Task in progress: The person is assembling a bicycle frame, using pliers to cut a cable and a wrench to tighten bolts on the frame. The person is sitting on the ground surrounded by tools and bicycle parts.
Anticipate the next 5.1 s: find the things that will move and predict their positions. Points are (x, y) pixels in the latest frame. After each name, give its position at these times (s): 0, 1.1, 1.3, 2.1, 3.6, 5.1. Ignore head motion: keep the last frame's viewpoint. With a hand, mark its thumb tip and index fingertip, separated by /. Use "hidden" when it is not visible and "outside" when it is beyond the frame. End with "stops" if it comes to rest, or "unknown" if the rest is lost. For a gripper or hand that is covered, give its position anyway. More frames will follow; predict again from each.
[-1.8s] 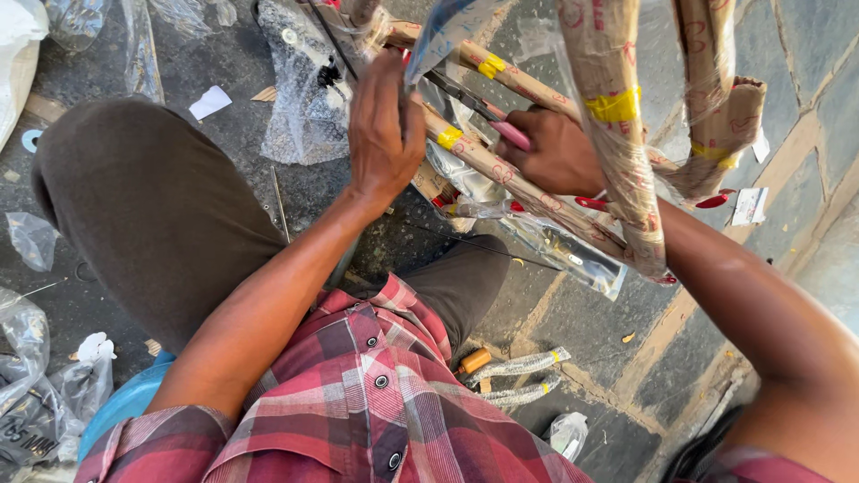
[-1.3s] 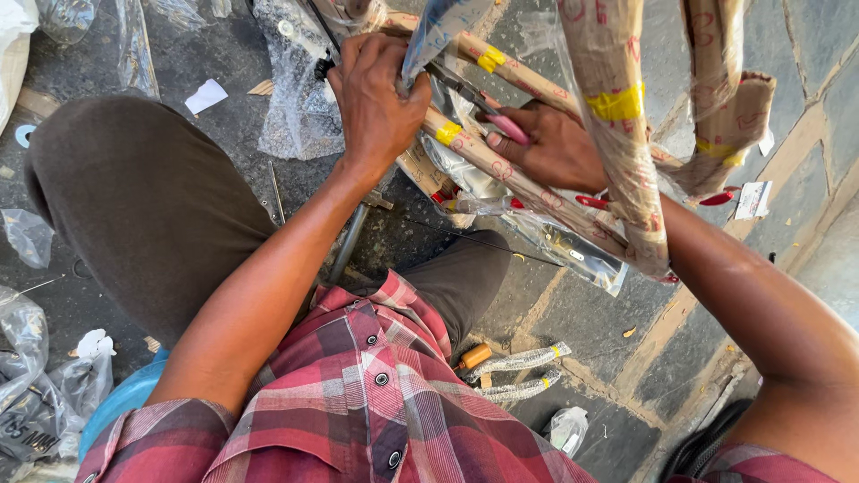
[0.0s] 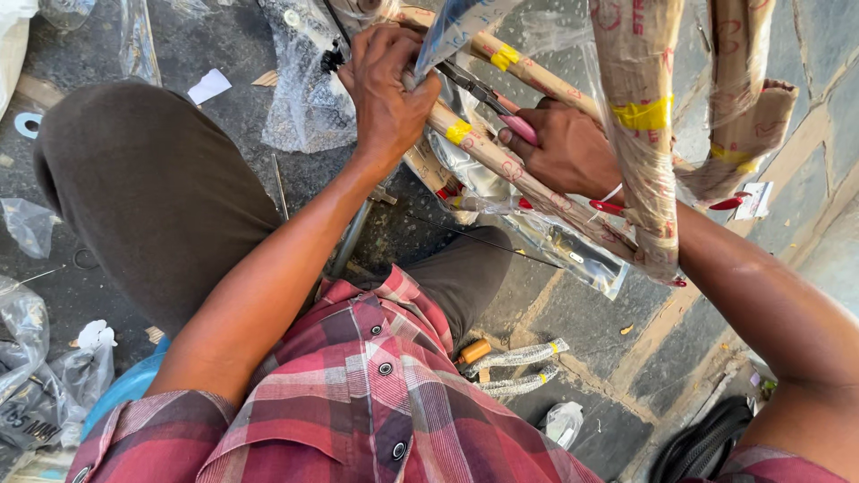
left hand: (429, 76)/(424, 67) (434, 79)/(427, 55) (429, 72)/(424, 57) (436, 72)/(424, 49) (440, 71)/(435, 63) (441, 79)/(432, 73)
right hand: (499, 134)/(511, 118) (518, 136)/(530, 118) (516, 157)/(492, 153) (527, 161)/(522, 151) (522, 165)/(521, 147) (524, 154)/(526, 144)

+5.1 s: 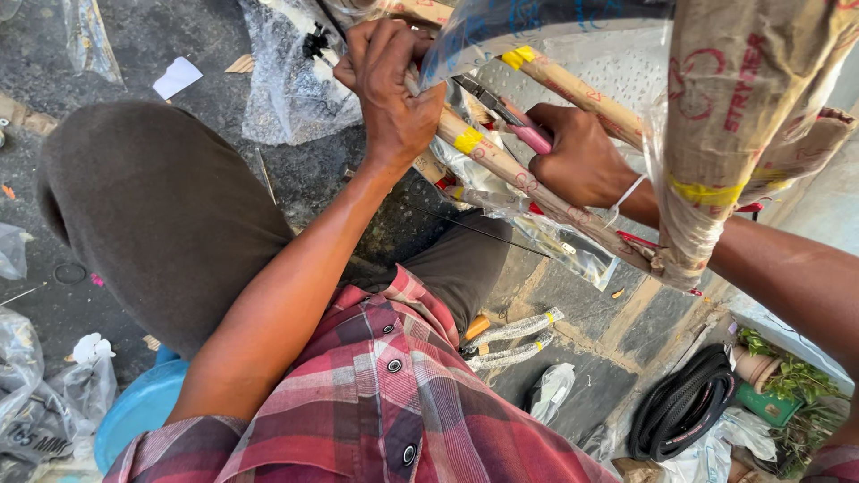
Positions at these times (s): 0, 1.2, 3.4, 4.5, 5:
pink-handled pliers: (507, 115) (502, 108) (391, 286) stops
paper-wrapped bicycle frame: (542, 131) (547, 127) (546, 104) (577, 132) (579, 185)
left hand: (444, 66)/(435, 59) (443, 65)/(434, 60) outside outside/(412, 10) (574, 80)/(556, 93)
right hand: (531, 147)/(531, 134) (521, 147)/(542, 156) (569, 276)/(577, 266) unknown

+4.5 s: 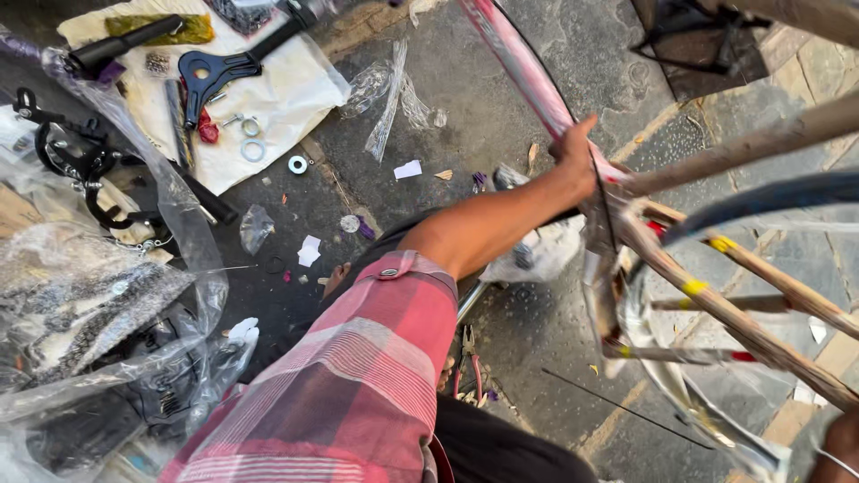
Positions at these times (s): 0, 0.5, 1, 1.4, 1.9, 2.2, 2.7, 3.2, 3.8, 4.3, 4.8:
paper-wrapped bicycle frame: (711, 262) (704, 295) (664, 325) (683, 355) (755, 389) stops
black brake caliper: (70, 145) (70, 145) (70, 145) (191, 200) (175, 294) (448, 395) (666, 424) (674, 414) (658, 437) (616, 417) (619, 397)
left hand: (592, 120)/(578, 143) (706, 200)/(690, 212) (164, 130)/(132, 118) (135, 186)/(131, 184) (170, 330)/(158, 325) (441, 410)/(435, 370) (589, 357)/(607, 350) (618, 368)/(618, 380) (621, 402)/(614, 376) (610, 397)/(607, 391) (597, 415)/(602, 390)

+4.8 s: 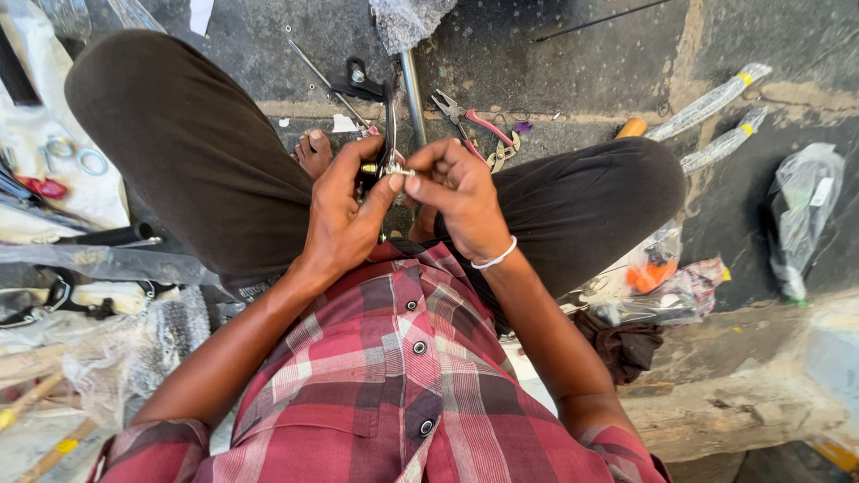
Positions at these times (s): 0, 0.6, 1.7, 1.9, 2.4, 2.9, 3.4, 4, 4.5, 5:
black brake caliper: (385, 141) (399, 135) (392, 141) (370, 124) (365, 103) (396, 90) (431, 49) outside outside outside
left hand: (394, 178)/(381, 144) (396, 182)/(404, 147) (392, 179)/(386, 146) (353, 118)/(362, 88) (381, 125)/(376, 88) (420, 105)/(400, 90) (447, 74)/(429, 69) outside outside outside
right hand: (416, 173)/(418, 171) (426, 167)/(412, 168) (426, 164)/(414, 161) (457, 135)/(424, 156) (480, 88)/(477, 99) outside outside/(479, 17) (437, 3)/(473, 21) (430, 11)/(468, 35) (443, 18)/(475, 41)

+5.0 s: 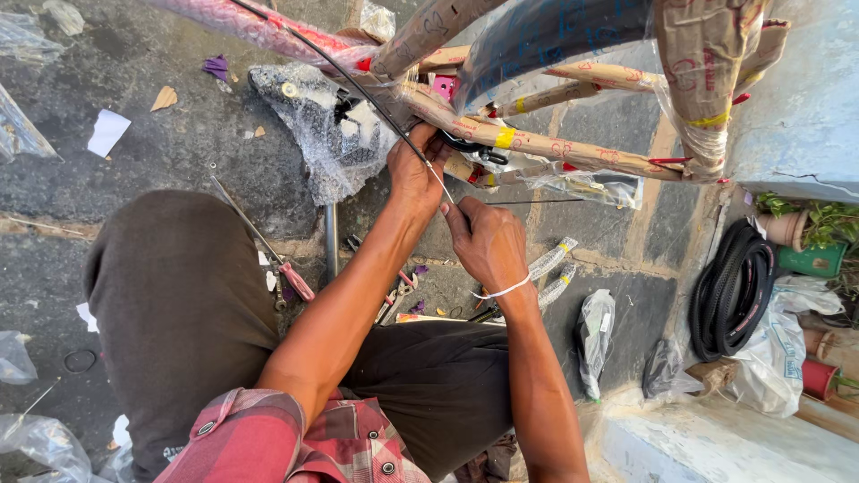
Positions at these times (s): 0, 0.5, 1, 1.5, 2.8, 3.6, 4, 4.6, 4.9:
black brake cable with bare wire end: (392, 123) (395, 122) (405, 104) (396, 76) stops
left hand: (433, 125)/(430, 119) (433, 127)/(434, 122) (399, 114)/(436, 113) (409, 114)/(445, 115) (400, 102)/(440, 96) (406, 105)/(436, 102) stops
right hand: (445, 206)/(462, 223) (444, 206)/(463, 225) (495, 179)/(480, 192) (421, 177)/(419, 160) (432, 77)/(442, 70) (440, 69)/(447, 77) (437, 73)/(454, 66) (441, 67)/(448, 74) (442, 74)/(454, 69)

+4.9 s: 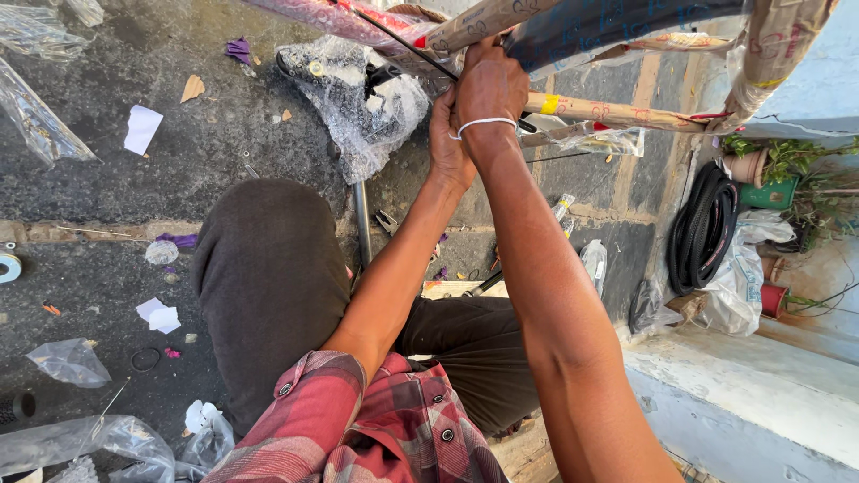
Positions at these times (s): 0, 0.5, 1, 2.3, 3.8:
black brake caliper: (499, 114) (479, 105) (486, 110) (471, 109) (466, 107)
left hand: (447, 90)/(473, 82) (440, 90)/(465, 83) (433, 90)/(461, 83) (435, 91)/(452, 91) (437, 89)/(456, 85)
right hand: (477, 56)/(488, 50) (475, 90)/(472, 86) (486, 249)/(470, 255) (477, 64)/(484, 57) (474, 63)/(478, 39)

